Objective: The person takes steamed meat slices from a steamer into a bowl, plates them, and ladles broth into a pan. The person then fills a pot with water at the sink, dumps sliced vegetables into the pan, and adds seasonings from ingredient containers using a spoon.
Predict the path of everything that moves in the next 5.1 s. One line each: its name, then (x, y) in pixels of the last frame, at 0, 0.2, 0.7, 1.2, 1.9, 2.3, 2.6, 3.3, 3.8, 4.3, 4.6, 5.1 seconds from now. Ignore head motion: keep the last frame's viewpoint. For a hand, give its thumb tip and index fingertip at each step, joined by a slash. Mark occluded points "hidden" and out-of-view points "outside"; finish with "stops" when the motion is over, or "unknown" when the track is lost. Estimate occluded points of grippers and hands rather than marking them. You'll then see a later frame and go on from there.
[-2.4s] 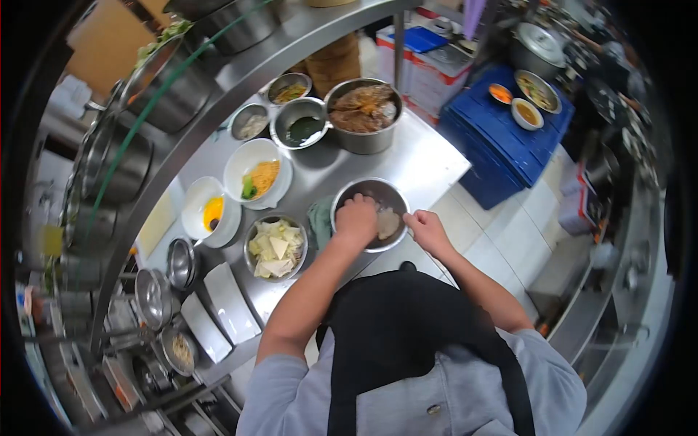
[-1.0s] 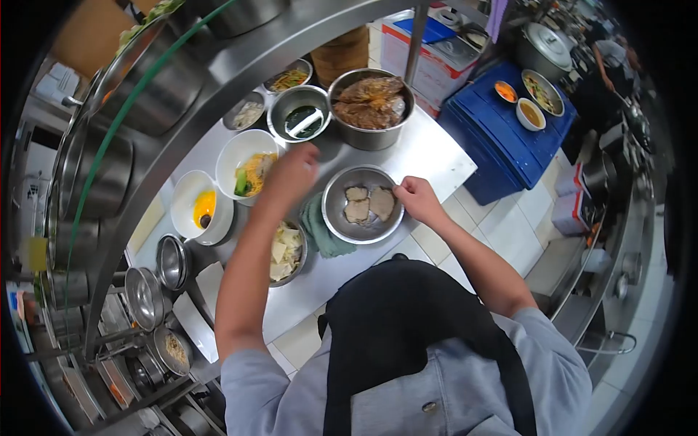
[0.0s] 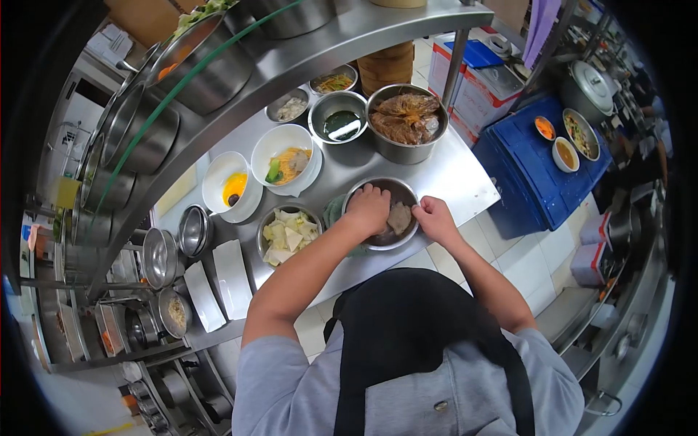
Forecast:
steel mixing bowl: (382, 214) (380, 215) (266, 144) (293, 135) (406, 205) (399, 205) (400, 207) (400, 211) (407, 211) (532, 275) (590, 421) (569, 391)
bunch of steamed meat slices: (396, 219) (397, 218) (340, 192) (286, 169) (286, 169) (288, 171) (290, 170) (299, 168) (299, 168) hidden hidden hidden
left hand: (380, 216)/(381, 201) (380, 218)/(380, 202) (267, 193)/(258, 186) (263, 181)/(255, 169) (276, 141)/(271, 139) (288, 157)/(284, 157) (295, 148)/(294, 145) (397, 226)/(391, 217) (392, 206)/(390, 202) (357, 227)/(351, 213) (361, 238)/(359, 227) (367, 253)/(355, 242)
right hand: (414, 206)/(422, 216) (412, 210)/(417, 218) (294, 156)/(300, 156) (321, 144)/(330, 145) (438, 213)/(433, 213) (430, 211)/(424, 212) (432, 214)/(426, 216) (427, 217)/(429, 228) (434, 214)/(432, 217) (537, 295)/(532, 295) (545, 345)/(550, 331) (545, 313)/(543, 312)

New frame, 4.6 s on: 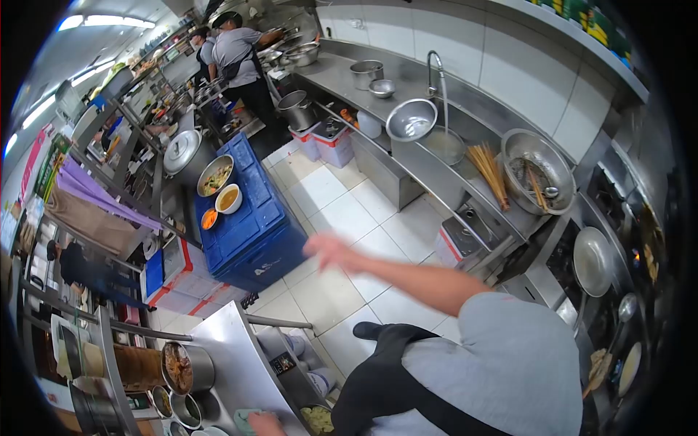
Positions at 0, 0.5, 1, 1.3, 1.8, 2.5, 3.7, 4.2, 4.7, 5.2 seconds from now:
steel mixing bowl: (411, 120) (436, 135) (436, 135) (436, 135) hidden hidden hidden hidden hidden hidden
left hand: (263, 415)/(257, 414) (272, 413)/(266, 419) (308, 310)/(296, 312) (327, 245)/(316, 250) (403, 343)/(404, 349) (488, 362)/(489, 361) (565, 407)/(560, 405) (601, 395)/(598, 396) unknown
right hand: (319, 257)/(307, 254) (328, 234)/(329, 236) (431, 90)/(430, 93) (436, 85)/(435, 89) (329, 243)/(321, 249) (372, 365)/(372, 359) outside outside unknown

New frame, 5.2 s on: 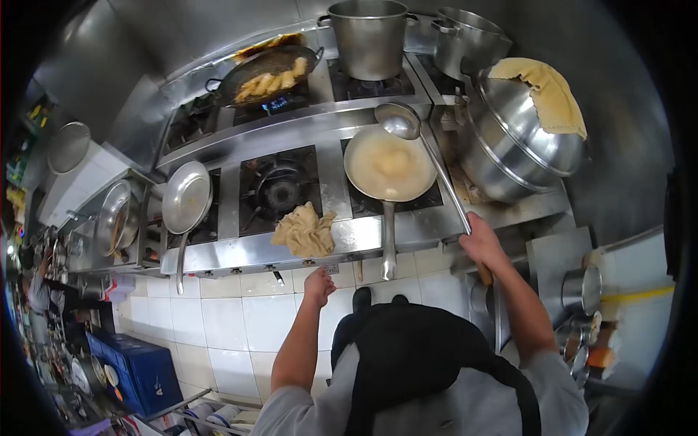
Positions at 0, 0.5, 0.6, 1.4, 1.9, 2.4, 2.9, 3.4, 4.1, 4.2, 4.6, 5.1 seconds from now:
long steel ladle with wooden handle: (441, 174) (435, 188) (431, 195) (441, 219) (459, 203) (380, 230) (292, 362) (225, 393) (162, 419) (156, 427) outside outside
steel frying pan for broth: (390, 162) (390, 162) (390, 162) (392, 162) (389, 169) (306, 243) (224, 352) (196, 394) (174, 434) outside outside outside
left hand: (324, 264)/(328, 271) (322, 269)/(328, 271) (341, 269)/(349, 276) (403, 246)/(397, 251) (416, 274)/(408, 276) (362, 379)/(351, 377) outside outside outside outside outside outside
right hand: (463, 234)/(464, 224) (456, 239)/(460, 231) (450, 243)/(455, 236) (458, 272)/(453, 262) (492, 258)/(491, 250) (450, 273)/(447, 259) (350, 391)/(344, 382) (246, 405)/(244, 403) (151, 417)/(155, 419) (143, 426)/(147, 428) outside outside

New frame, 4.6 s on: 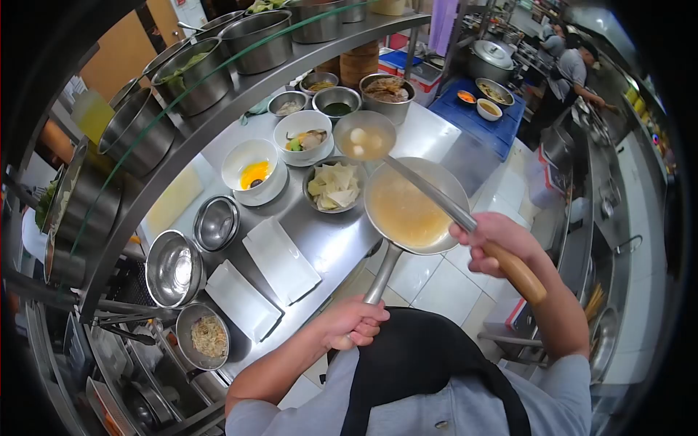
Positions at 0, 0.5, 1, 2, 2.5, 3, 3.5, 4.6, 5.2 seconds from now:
long steel ladle with wooden handle: (430, 192) (356, 136) (351, 128) (495, 195) (481, 188) (430, 122) (358, 125) (487, 198) (477, 167)
steel frying pan for broth: (416, 205) (425, 171) (424, 167) (428, 161) (421, 161) (416, 157) (420, 157) (427, 159) (431, 162)
left hand: (387, 313)/(375, 310) (414, 272)/(400, 271) (428, 264)/(414, 262) (428, 252)/(420, 246) (423, 251)/(415, 246) (420, 244)/(410, 242) (420, 247)/(410, 245) (429, 249)/(421, 244) (429, 250)/(417, 247)
right hand: (476, 244)/(462, 235) (365, 155)/(368, 157) (374, 157)/(377, 154) (523, 231)/(520, 230) (527, 223)/(515, 221) (459, 145)/(452, 145) (370, 149)/(373, 152) (513, 236)/(512, 233) (516, 201)/(507, 201)

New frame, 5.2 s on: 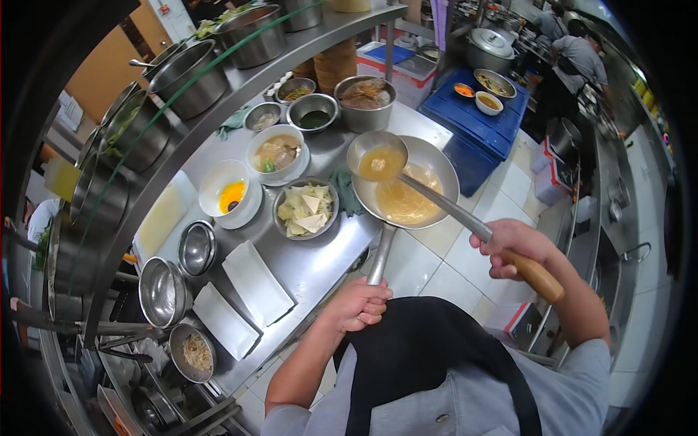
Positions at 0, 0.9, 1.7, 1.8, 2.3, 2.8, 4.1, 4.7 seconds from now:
long steel ladle with wooden handle: (444, 204) (320, 156) (485, 219) (482, 236) (466, 229) (362, 166) (489, 329) outside
steel frying pan for broth: (406, 182) (396, 177) (412, 171) (415, 169) (411, 172) (384, 179) (447, 240) outside
left hand: (390, 291)/(377, 288) (383, 291)/(370, 288) (396, 280)/(385, 277) (401, 276)/(390, 273) (393, 278)/(386, 276) (377, 287)/(370, 284) (379, 331)/(367, 335) outside
right hand: (489, 249)/(480, 246) (346, 190)/(349, 183) (510, 268)/(511, 261) (506, 282)/(505, 278) (507, 277)/(500, 274) (388, 193)/(389, 196) (466, 398)/(470, 388) outside

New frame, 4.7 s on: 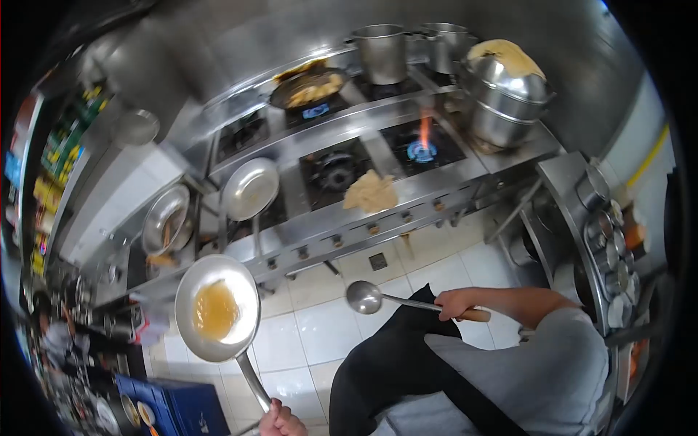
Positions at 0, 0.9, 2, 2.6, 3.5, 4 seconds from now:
long steel ladle with wooden handle: (413, 303) (513, 223) (439, 123) (450, 131) (507, 149) (493, 93)
steel frying pan for broth: (217, 308) (403, 10) outside outside (428, 114) (426, 116)
left hand: (271, 403)/(274, 420) (373, 27)/(372, 28) (420, 19)/(420, 18) (426, 16)/(423, 17) (434, 172)/(429, 177) (442, 173)/(440, 177)
right hand: (443, 319)/(444, 316) (535, 255)/(530, 254) (439, 142)/(440, 146) (451, 148)/(451, 152) (531, 187)/(534, 184) (520, 128)/(517, 121)

